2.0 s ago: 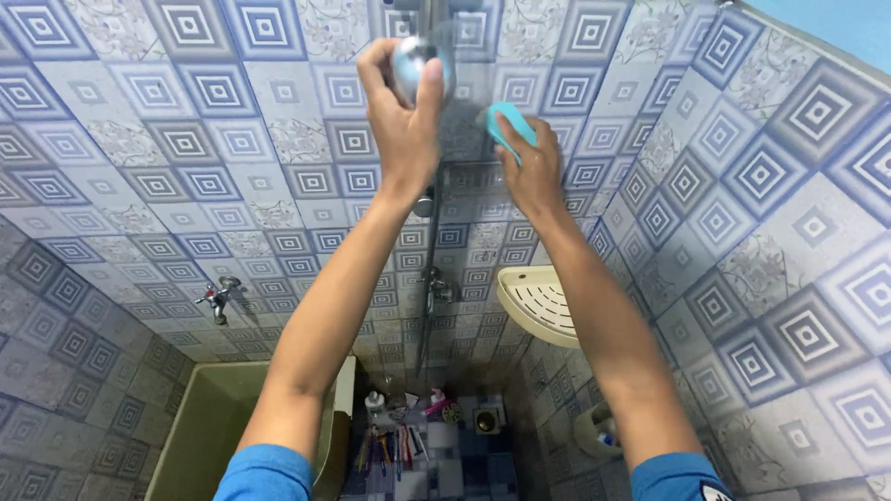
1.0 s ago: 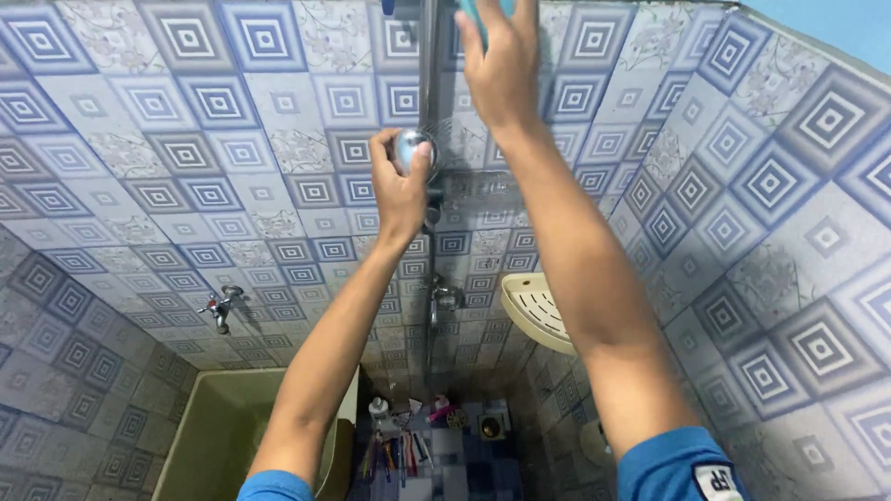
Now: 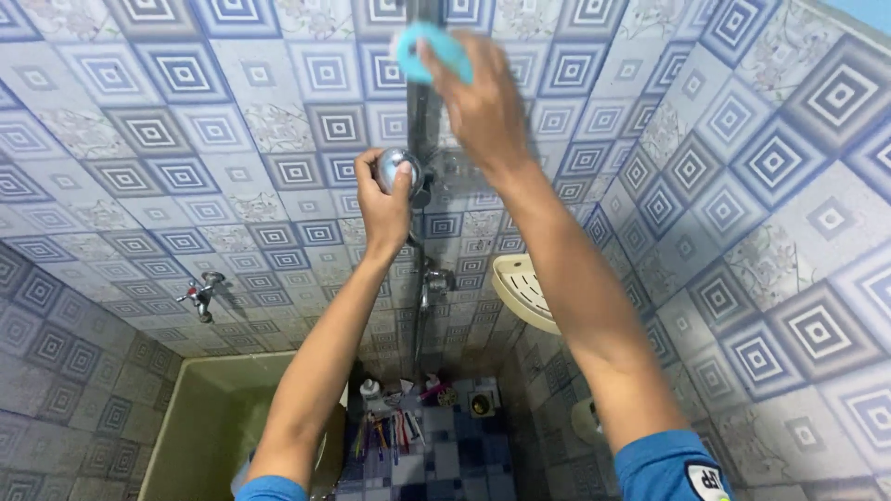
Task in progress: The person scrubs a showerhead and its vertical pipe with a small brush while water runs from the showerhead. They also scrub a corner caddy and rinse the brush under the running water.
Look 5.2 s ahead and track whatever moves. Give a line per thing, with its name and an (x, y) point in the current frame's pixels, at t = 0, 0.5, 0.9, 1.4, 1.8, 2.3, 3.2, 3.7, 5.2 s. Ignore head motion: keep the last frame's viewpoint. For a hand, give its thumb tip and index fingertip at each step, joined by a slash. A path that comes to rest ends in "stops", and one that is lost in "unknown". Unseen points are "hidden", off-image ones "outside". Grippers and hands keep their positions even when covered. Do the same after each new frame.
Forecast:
chrome handheld showerhead: (397, 171) (359, 134) (351, 117) (358, 148) (353, 100) (388, 162) (421, 177) stops
turquoise scrub brush: (433, 54) (409, 91) (416, 135) (420, 132) (431, 53) (492, 158) (474, 165) (485, 163) (503, 168)
left hand: (405, 165)/(386, 155) (360, 127)/(345, 118) (339, 103)/(340, 106) (356, 140)/(347, 135) (342, 85)/(340, 82) (400, 159)/(378, 145) (446, 191)/(405, 159) stops
right hand: (443, 69)/(419, 41) (419, 90)/(388, 79) (423, 150)/(398, 131) (425, 150)/(405, 126) (438, 71)/(414, 37) (504, 176)/(475, 158) (486, 177)/(462, 162) (491, 178)/(469, 166) (507, 188)/(491, 168)

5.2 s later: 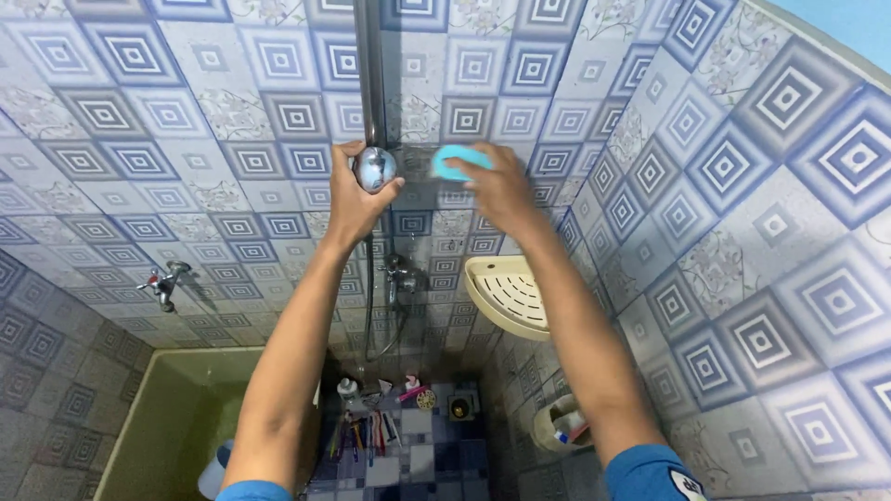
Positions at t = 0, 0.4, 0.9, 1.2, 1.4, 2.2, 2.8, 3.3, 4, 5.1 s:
turquoise scrub brush: (462, 163) (476, 187) (456, 156) (429, 155) (464, 145) (454, 156) (455, 147) (428, 153) (464, 153) (428, 186)
right hand: (467, 183)/(449, 162) (463, 198)/(472, 175) (458, 166)/(444, 157) (438, 166)/(419, 151) (464, 161)/(453, 145) (452, 166)/(445, 156) (457, 158)/(443, 145) (431, 167)/(415, 153) (465, 165)/(454, 152) (432, 188)/(440, 178)

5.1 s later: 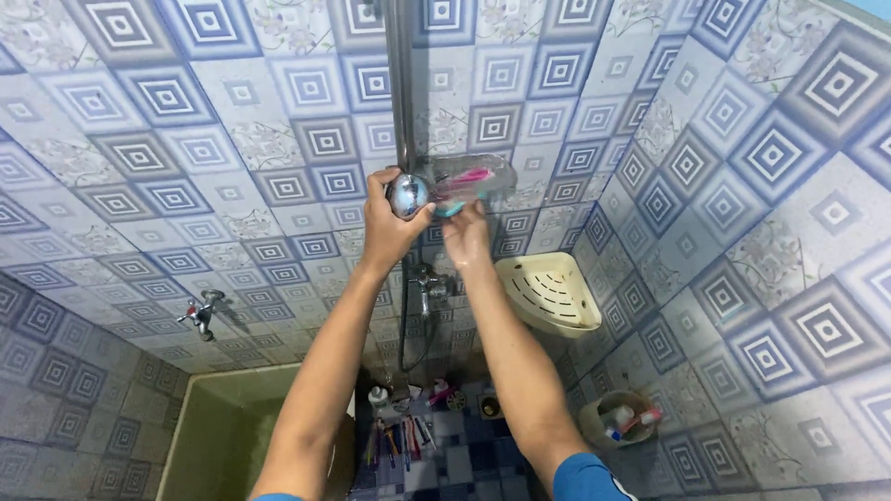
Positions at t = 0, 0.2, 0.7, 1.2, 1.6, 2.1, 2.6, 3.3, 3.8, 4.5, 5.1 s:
chrome handheld showerhead: (408, 195) (408, 194) (414, 195) (418, 200) (415, 199) (418, 202) (417, 202) (415, 202) (417, 202) (366, 204) (354, 214)
turquoise scrub brush: (459, 195) (468, 195) (510, 213) (475, 197) (485, 166) (483, 171) (481, 179) (509, 171) (482, 178) (516, 175) (428, 196)
left hand: (433, 205)/(396, 176) (434, 202)/(396, 175) (440, 206)/(401, 178) (443, 207)/(405, 179) (443, 207)/(404, 180) (443, 210)/(408, 183) (441, 213)/(408, 184) (444, 213)/(407, 183) (443, 212)/(407, 182) (400, 209)/(351, 186) (384, 216)/(342, 194)
right hand: (463, 196)/(471, 186) (484, 189)/(470, 176) (516, 205)/(535, 191) (466, 209)/(485, 179) (490, 181)/(470, 161) (488, 179)/(467, 164) (485, 189)/(462, 174) (509, 188)/(493, 172) (493, 190)/(469, 175) (516, 193)/(502, 170) (435, 209)/(427, 170)

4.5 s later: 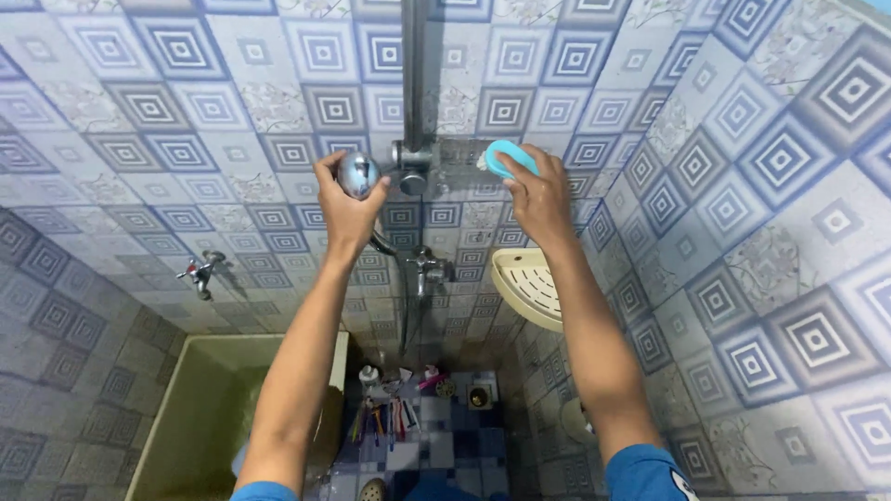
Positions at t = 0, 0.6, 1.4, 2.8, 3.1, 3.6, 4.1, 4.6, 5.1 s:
chrome handheld showerhead: (358, 174) (346, 183) (358, 183) (348, 199) (354, 199) (357, 203) (352, 200) (361, 208) (390, 216)
turquoise scrub brush: (511, 160) (421, 173) (407, 118) (426, 197) (434, 218) (429, 215) (407, 201) (424, 199) (518, 251)
left hand: (391, 183)/(345, 155) (375, 188)/(335, 162) (386, 194)/(354, 163) (374, 211)/(341, 179) (379, 212)/(347, 180) (386, 217)/(353, 183) (379, 208)/(338, 177) (387, 221)/(351, 184) (415, 229)/(379, 198)
right hand: (510, 178)/(497, 154) (427, 187)/(421, 145) (428, 122)/(401, 90) (417, 208)/(443, 182) (427, 226)/(445, 204) (424, 221)/(441, 201) (406, 212)/(418, 185) (418, 210)/(430, 185) (508, 255)/(533, 236)

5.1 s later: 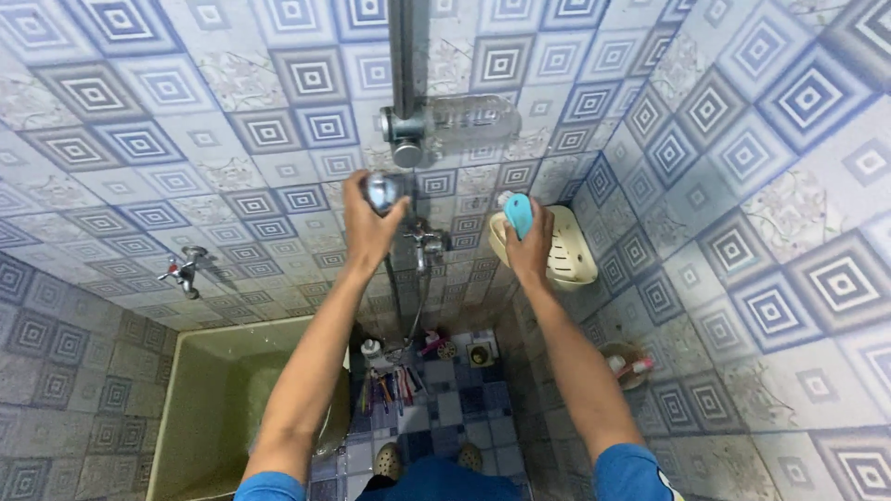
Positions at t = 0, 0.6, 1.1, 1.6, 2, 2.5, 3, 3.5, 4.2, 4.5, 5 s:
chrome handheld showerhead: (383, 192) (452, 205) (472, 222) (488, 230) (499, 243) (515, 230) (525, 241) (525, 300) (516, 321) (515, 322) (529, 337)
turquoise scrub brush: (518, 214) (557, 221) (540, 253) (543, 242) (565, 236) (603, 226) (557, 260) (536, 324) (537, 333) (541, 331) (547, 336)
left hand: (411, 203)/(369, 173) (478, 223)/(448, 185) (497, 244)/(471, 203) (504, 252)/(482, 214) (510, 265)/(495, 229) (517, 250)/(514, 213) (525, 263)/(530, 225) (524, 322)/(536, 289) (512, 342)/(516, 306) (515, 342)/(515, 307) (532, 353)/(545, 325)
right hand: (508, 220)/(533, 197) (546, 229)/(567, 210) (543, 265)/(547, 251) (545, 256)/(551, 247) (553, 248)/(555, 235) (596, 231)/(610, 223) (568, 254)/(569, 251) (546, 320)/(531, 318) (530, 335)/(553, 335) (544, 330)/(558, 330) (545, 333)/(562, 333)

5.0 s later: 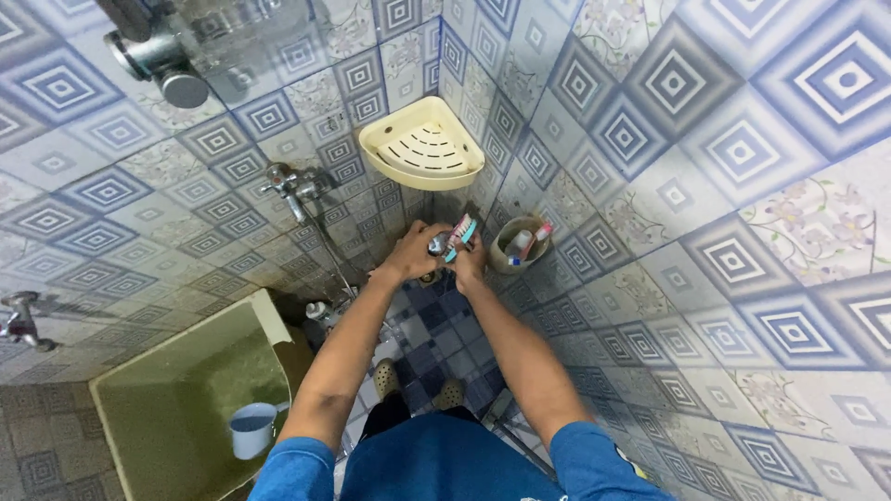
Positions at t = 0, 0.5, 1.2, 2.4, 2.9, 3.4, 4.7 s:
chrome handheld showerhead: (439, 245) (446, 230) (435, 206) (382, 119) (370, 113) (376, 121) (389, 138)
turquoise scrub brush: (461, 237) (467, 225) (456, 237) (465, 147) (437, 136) (432, 124) (431, 123)
left hand: (446, 259)/(451, 228) (453, 248)/(452, 211) (448, 221)/(430, 185) (394, 133)/(371, 96) (387, 125)/(356, 93) (394, 131)/(365, 99) (400, 156)/(383, 119)
right hand: (457, 234)/(475, 228) (460, 229)/(474, 220) (459, 231)/(470, 229) (449, 158)/(471, 143) (432, 150)/(443, 135) (426, 128)/(432, 127) (422, 135)/(435, 123)

